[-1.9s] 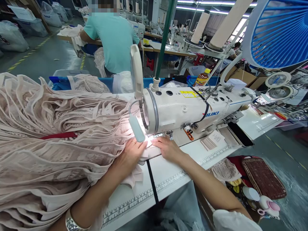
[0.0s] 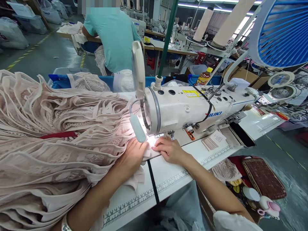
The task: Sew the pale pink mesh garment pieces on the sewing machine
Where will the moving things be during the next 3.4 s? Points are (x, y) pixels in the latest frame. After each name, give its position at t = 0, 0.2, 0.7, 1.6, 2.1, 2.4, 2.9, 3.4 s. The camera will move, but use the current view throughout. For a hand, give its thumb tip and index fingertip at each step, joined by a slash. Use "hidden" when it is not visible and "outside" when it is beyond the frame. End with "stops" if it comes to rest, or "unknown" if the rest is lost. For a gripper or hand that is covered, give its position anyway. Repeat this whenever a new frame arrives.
pale pink mesh garment piece: (105, 164) (105, 164) (106, 164) (104, 163) (102, 162) (97, 153) (98, 152) (98, 151)
left hand: (142, 149)/(148, 148) (144, 149)/(149, 146) (140, 148)/(148, 146) (142, 148)/(143, 153) (133, 147)/(139, 149) (139, 141)/(141, 143) (138, 144)/(140, 143) (136, 144)/(139, 144)
right hand: (161, 148)/(153, 150) (161, 148)/(153, 150) (162, 146)/(152, 148) (161, 144)/(149, 140) (160, 143)/(152, 140) (162, 144)/(154, 143) (163, 144)/(151, 138) (163, 143)/(151, 138)

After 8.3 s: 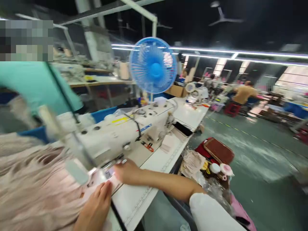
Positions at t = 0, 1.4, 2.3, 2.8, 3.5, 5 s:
pale pink mesh garment piece: (72, 212) outside outside outside outside outside
left hand: (102, 199)/(114, 187) (104, 192)/(110, 181) (109, 190)/(115, 177) (107, 188)/(113, 176) (105, 188)/(111, 175) (103, 187)/(108, 188)
right hand: (113, 174)/(116, 172) (113, 180)/(111, 180) (123, 170)/(110, 175) (123, 169)/(109, 175) (120, 170)/(112, 174) (122, 170)/(114, 178)

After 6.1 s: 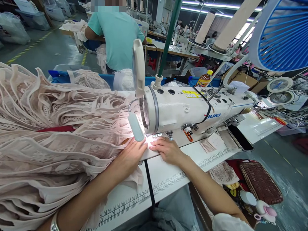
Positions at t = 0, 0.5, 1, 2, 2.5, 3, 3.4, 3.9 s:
pale pink mesh garment piece: (99, 160) (100, 157) (90, 152) (83, 153) (84, 153) (85, 151) (83, 151) (82, 153)
left hand: (137, 150)/(148, 148) (140, 147)/(146, 146) (143, 138)/(146, 141) (145, 143)/(146, 138) stops
right hand: (159, 147)/(150, 149) (158, 145)/(149, 144) (161, 145)/(148, 140) (160, 143)/(152, 140) (162, 145)/(150, 139) stops

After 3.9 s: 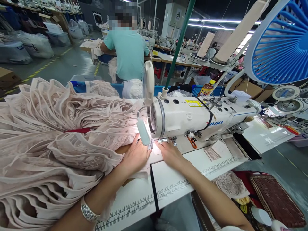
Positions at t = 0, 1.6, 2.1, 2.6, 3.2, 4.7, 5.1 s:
pale pink mesh garment piece: (94, 154) (101, 138) (101, 138) hidden hidden hidden hidden
pale pink mesh garment piece: hidden (115, 159) (113, 156) (108, 157) (109, 157) (112, 151) (112, 153)
small pale pink fabric tab: hidden (220, 148) (220, 148) (219, 147) (218, 147) (160, 153) (156, 154)
left hand: (150, 148)/(151, 144) (127, 194)/(129, 200) (138, 164)/(145, 162) (142, 156)/(132, 175) (136, 160)/(137, 168) (148, 159)/(153, 154) (146, 159)/(153, 150)
right hand: (164, 149)/(154, 143) (147, 168)/(147, 164) (182, 158)/(178, 154) (217, 147)/(218, 151) (218, 147)/(218, 151) (167, 149)/(167, 149) (159, 147)/(159, 149)

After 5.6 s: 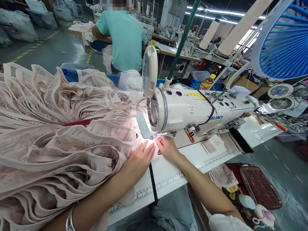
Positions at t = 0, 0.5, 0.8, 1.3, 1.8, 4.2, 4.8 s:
pale pink mesh garment piece: (111, 146) (111, 146) (111, 145) (114, 148) (113, 148) (103, 145) (102, 144)
left hand: (144, 154)/(154, 147) (146, 154)/(155, 146) (146, 151)/(150, 150) (149, 153)/(156, 145) (150, 150)/(155, 144) unknown
right hand: (157, 139)/(158, 145) (157, 142)/(154, 143) (157, 144)/(152, 141) (161, 143)/(152, 139) (161, 143)/(151, 138) (163, 143)/(155, 145) (160, 146)/(154, 150)

